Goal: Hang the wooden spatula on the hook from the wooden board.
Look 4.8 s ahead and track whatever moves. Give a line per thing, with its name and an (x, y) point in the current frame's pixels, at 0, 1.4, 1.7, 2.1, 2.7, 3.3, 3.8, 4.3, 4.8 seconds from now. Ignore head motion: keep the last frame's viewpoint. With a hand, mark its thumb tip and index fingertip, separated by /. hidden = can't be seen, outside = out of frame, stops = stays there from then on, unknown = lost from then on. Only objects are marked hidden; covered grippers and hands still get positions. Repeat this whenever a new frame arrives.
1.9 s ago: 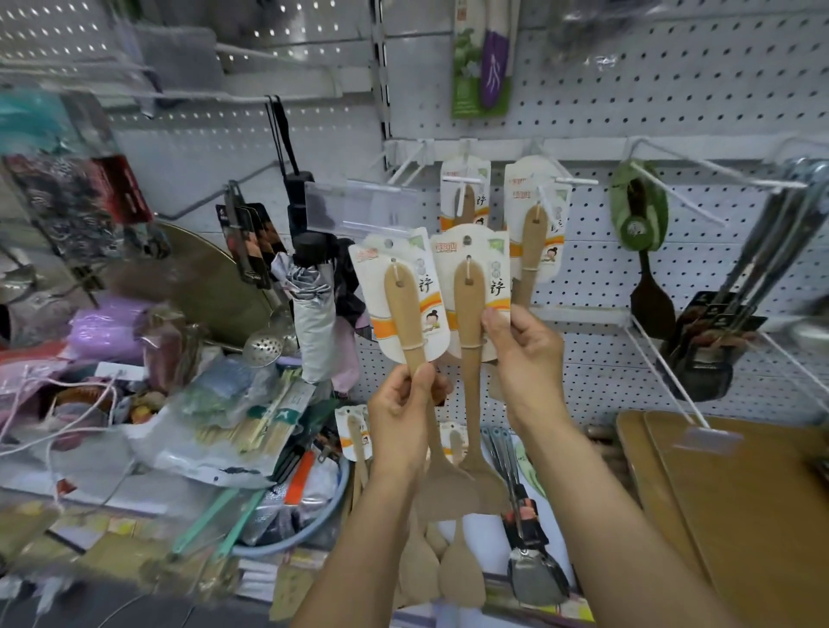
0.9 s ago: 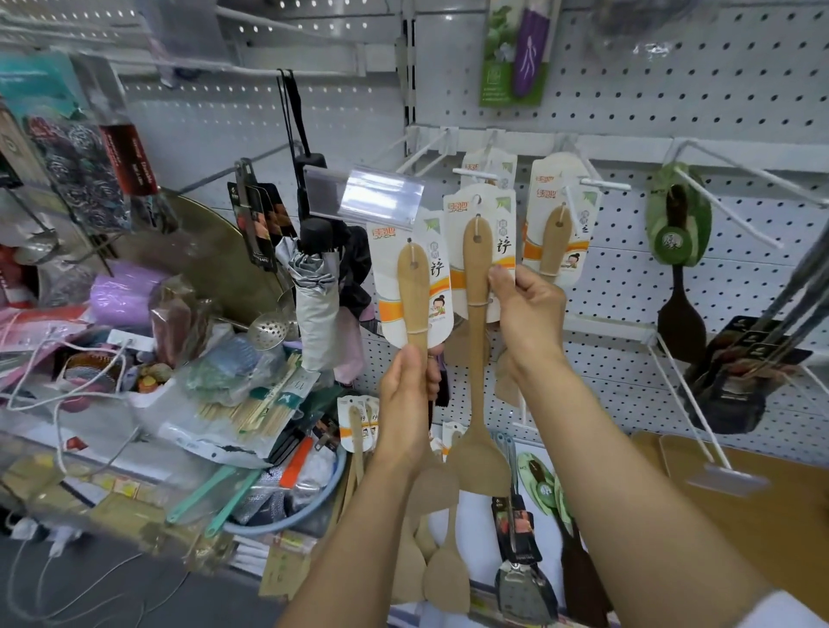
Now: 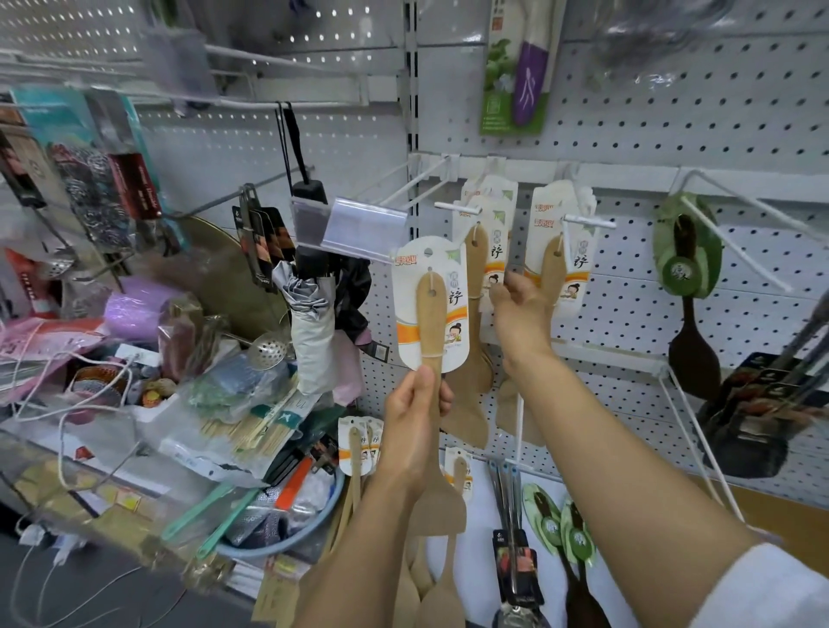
wooden spatula with card label: (431, 378) (457, 370) (467, 341) (462, 314) (458, 395) stops
left hand: (429, 358)/(448, 396) (398, 385)/(411, 371) (378, 399)/(388, 387) (354, 438)/(362, 424) (321, 515)/(328, 504) (341, 532)/(341, 533) (370, 530)/(363, 519) (390, 550)/(385, 540) (396, 560)/(399, 559)
right hand: (500, 282)/(491, 270) (472, 276)/(472, 281) (480, 263)/(482, 266) (479, 282)/(481, 277) (449, 457)/(439, 462) (402, 546)/(418, 543) (393, 543)/(393, 544) (393, 545)/(386, 538) (419, 552)/(416, 545)

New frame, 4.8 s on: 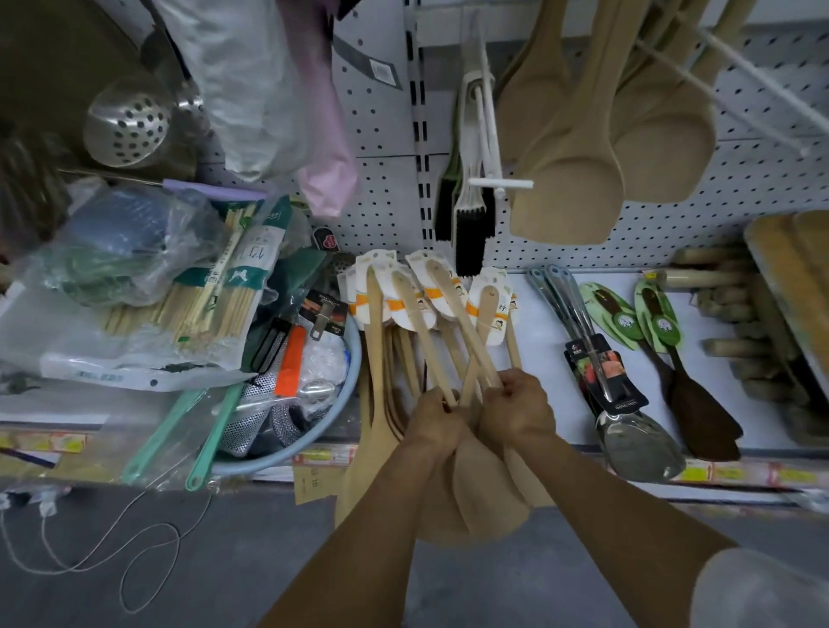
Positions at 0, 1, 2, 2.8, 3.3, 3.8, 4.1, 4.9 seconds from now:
left hand: (467, 411)/(468, 409) (504, 414)/(516, 409) outside unknown
right hand: (493, 394)/(484, 387) (533, 394)/(542, 403) outside unknown

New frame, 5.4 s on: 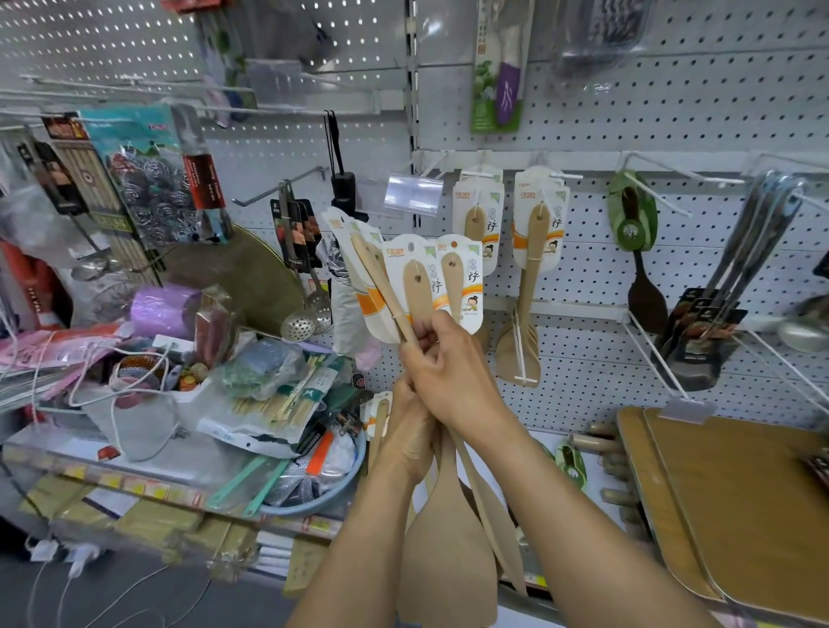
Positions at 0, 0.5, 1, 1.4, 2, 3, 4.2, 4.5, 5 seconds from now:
wooden spatula with card label: (434, 401) (408, 412) (439, 391) (548, 407) (553, 355) (555, 314) (536, 255) stops
wooden spatula with card label: (449, 388) (432, 417) (434, 430) (471, 424) (456, 379) (485, 348) (492, 348) (486, 351) (484, 338)
wooden spatula with card label: (434, 388) (402, 430) (408, 444) (450, 436) (441, 392) (466, 368) (452, 375) (419, 383) (406, 376)
wooden spatula with card label: (412, 375) (388, 410) (384, 424) (420, 422) (421, 383) (443, 354) (430, 359) (405, 365) (391, 368)
left hand: (463, 378)/(460, 362) (442, 388)/(435, 367) (443, 412)/(443, 417) (470, 408)/(485, 410) (459, 370)/(472, 368) (479, 339)/(487, 329) (461, 341)/(477, 353) (418, 336)/(427, 359) (400, 341)/(417, 359)
right hand: (402, 343)/(408, 340) (390, 366)/(373, 353) (418, 346)/(408, 340) (520, 373)/(532, 363) (551, 327)/(561, 321) (543, 303)/(553, 298) (491, 285)/(492, 276) (487, 283)/(489, 277) (480, 268)/(480, 258)

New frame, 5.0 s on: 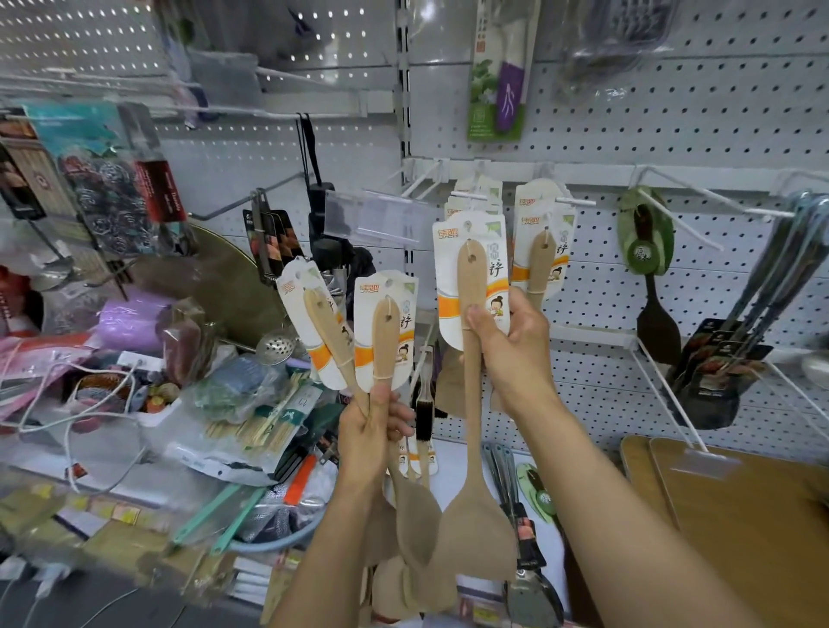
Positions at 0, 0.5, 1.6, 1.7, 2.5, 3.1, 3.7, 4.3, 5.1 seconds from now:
wooden spatula with card label: (473, 395) (464, 358) (469, 261) (469, 261) hidden hidden hidden hidden hidden
wooden spatula with card label: (385, 421) (381, 419) (437, 425) (455, 429) (553, 414) (545, 404) (558, 398) (545, 347) (525, 390)
wooden spatula with card label: (368, 412) (365, 406) (416, 412) (421, 421) (448, 408) (451, 397) (456, 377) (458, 336) (475, 366)
left hand: (379, 381)/(399, 400) (377, 373)/(400, 394) (420, 378)/(437, 395) (428, 386)/(445, 407) (458, 356)/(473, 388) (459, 350)/(475, 376) (466, 341)/(474, 360) (461, 317)/(474, 325) (454, 327)/(451, 327)
right hand: (472, 303)/(471, 292) (472, 285)/(470, 278) (450, 367)/(452, 363) (473, 363)/(477, 345) (558, 328)/(557, 330) (554, 322)/(554, 324) (560, 314)/(562, 317) (549, 293)/(552, 289) (538, 308)/(563, 300)

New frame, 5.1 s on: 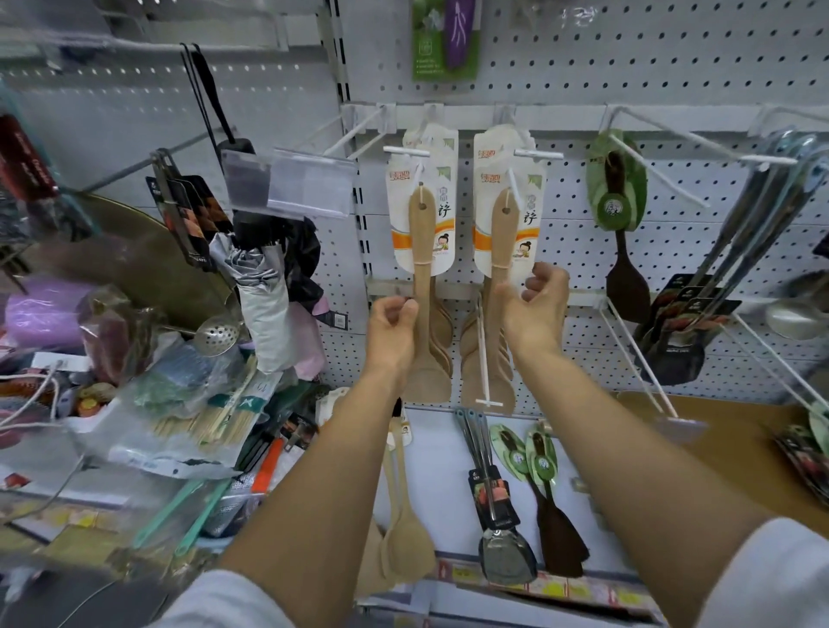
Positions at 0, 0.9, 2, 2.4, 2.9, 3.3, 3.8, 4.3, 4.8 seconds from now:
wooden spatula with card label: hidden (305, 493) (334, 487) (344, 484) (362, 484) (364, 475) (362, 479) (328, 504) (280, 521)
wooden spatula with card label: hidden hidden hidden hidden hidden hidden (356, 477) (322, 511) (271, 527)
bunch of wooden spatulas: hidden (318, 496) (318, 493) (325, 499) (331, 499) (329, 500) (343, 491) (313, 515) (259, 535)
left hand: (412, 302)/(410, 302) (282, 497)/(291, 497) (321, 507)/(329, 507) (334, 517)/(341, 504) (335, 528)/(341, 514) (327, 522)/(332, 514) (346, 516)/(355, 496) (319, 503)/(328, 494) (260, 489)/(263, 477)
right hand: (503, 276)/(530, 265) (356, 488)/(353, 503) (327, 496)/(341, 495) (339, 493)/(346, 494) (363, 489)/(368, 489) (369, 482)/(372, 482) (357, 486)/(355, 484) (329, 532)/(324, 521) (300, 578)/(293, 570)

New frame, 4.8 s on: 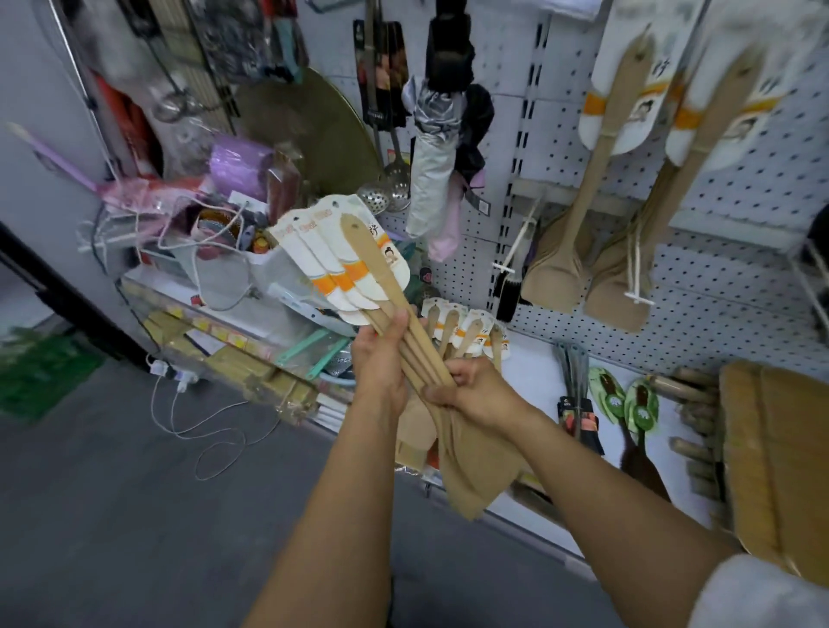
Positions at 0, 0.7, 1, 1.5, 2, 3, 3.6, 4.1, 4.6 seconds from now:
wooden spatula with card label: (421, 343) (550, 294) (640, 303) (746, 301) (738, 266) (722, 163) (739, 112) stops
wooden spatula with card label: (409, 350) (520, 292) (576, 297) (617, 285) (629, 264) (636, 233) (620, 240) (604, 265) (598, 236)
bunch of wooden spatulas: (399, 352) (496, 290) (552, 294) (588, 281) (601, 261) (606, 232) (587, 240) (541, 256) (521, 236)
left hand: (407, 316)/(406, 313) (542, 261)/(533, 249) (574, 249)/(594, 273) (621, 233)/(629, 272) (639, 208)/(644, 241) (642, 196)/(655, 211) (617, 201)/(637, 215) (536, 194)/(568, 237) (508, 185)/(537, 219)
right hand: (425, 395)/(422, 386) (542, 209)/(568, 194) (638, 206)/(668, 207) (758, 193)/(790, 189) (751, 175)/(775, 171) (748, 121)/(742, 127) (652, 138)/(679, 138) (631, 150)/(654, 142) (629, 122)/(649, 119)

